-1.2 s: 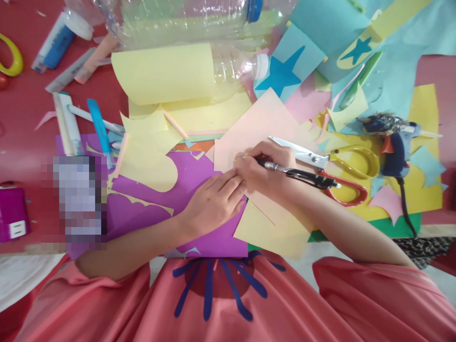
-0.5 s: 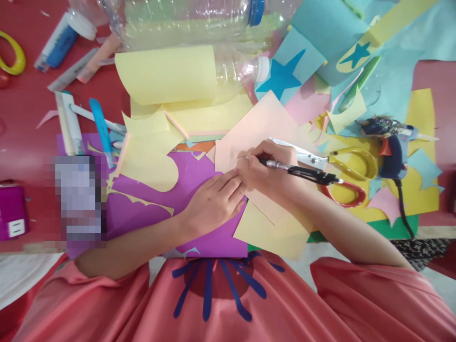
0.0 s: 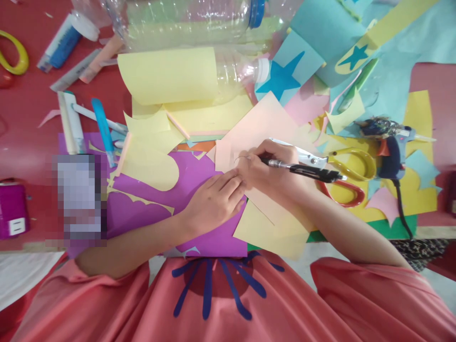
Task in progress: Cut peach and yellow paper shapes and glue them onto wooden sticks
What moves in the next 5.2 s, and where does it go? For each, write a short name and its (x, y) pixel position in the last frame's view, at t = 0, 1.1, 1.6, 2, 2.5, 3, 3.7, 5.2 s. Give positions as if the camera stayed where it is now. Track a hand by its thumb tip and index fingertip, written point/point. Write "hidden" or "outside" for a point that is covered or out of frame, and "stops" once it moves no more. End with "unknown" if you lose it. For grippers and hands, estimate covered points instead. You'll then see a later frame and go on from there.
black pen: (301, 169) (309, 164) (287, 182) (290, 188) (294, 194) (283, 192) (282, 185) (259, 172)
small peach paper piece with drawn arc: hidden hidden (238, 162) (238, 166) (238, 171) (236, 172) (236, 166) (226, 169)
left hand: (231, 192)/(238, 181) (232, 193)/(236, 181) (228, 186)/(233, 179) (216, 169)/(218, 150) (213, 164)/(212, 145) (206, 152)/(207, 143) (224, 182)/(234, 168) (211, 176)/(218, 165)
right hand: (238, 159)/(254, 163) (240, 162)/(252, 166) (239, 155)/(232, 156) unknown

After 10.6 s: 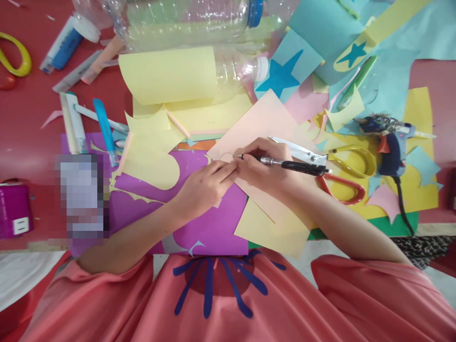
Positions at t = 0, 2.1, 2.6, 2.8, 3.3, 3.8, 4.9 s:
black pen: (285, 163) (295, 167) (301, 161) (303, 158) (301, 158) (300, 157) (284, 168)
right hand: (231, 157)/(230, 159) (238, 153)/(247, 159) unknown

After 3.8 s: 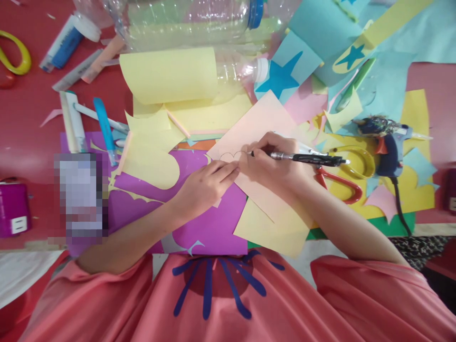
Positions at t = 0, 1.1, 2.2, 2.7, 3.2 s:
black pen: (299, 158) (283, 168) (282, 166) (292, 174) (245, 178)
small peach paper piece with drawn arc: (227, 158) (227, 158) (231, 157) (239, 172) (219, 153)
left hand: (215, 175)/(228, 168) (215, 176)/(228, 168) (219, 173)/(228, 164) (233, 178)/(227, 179) (211, 160)/(204, 167)
right hand: (243, 151)/(251, 157) (242, 147)/(234, 147) (242, 150)/(235, 142) (238, 156)/(238, 148) (238, 157)/(221, 149)

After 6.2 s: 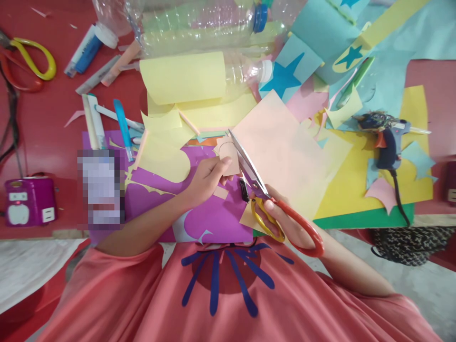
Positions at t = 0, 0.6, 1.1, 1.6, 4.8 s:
small peach paper piece with drawn arc: (228, 158) (226, 155) (228, 157) (230, 158) (207, 133)
left hand: (224, 154)/(219, 179) (217, 150)/(216, 175) (225, 152)/(211, 179) (228, 159)/(210, 183) (199, 128)/(203, 158)

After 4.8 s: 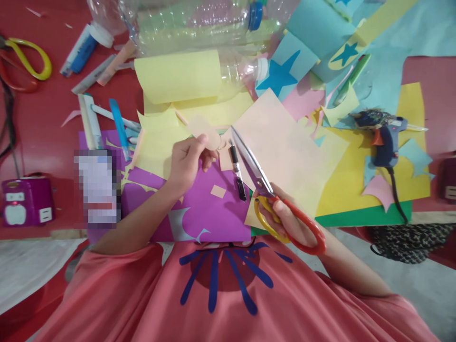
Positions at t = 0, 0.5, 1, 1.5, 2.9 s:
scissors with red and yellow handles: (268, 190) (286, 179) (293, 174) (290, 173) (287, 174)
small peach paper piece with drawn arc: (204, 132) (194, 112) (194, 112) hidden hidden
small peach paper rectangle: (226, 159) (226, 159) (226, 159) (224, 156) (218, 151)
left hand: (194, 127)/(200, 157) (218, 161)/(214, 148) (199, 140)/(200, 142) (223, 162)/(211, 149) (221, 147)/(225, 149)
right hand: (260, 197)/(243, 199) (281, 183)/(260, 186) (268, 180)/(270, 172) (264, 182)/(268, 170) (264, 182)/(268, 171)

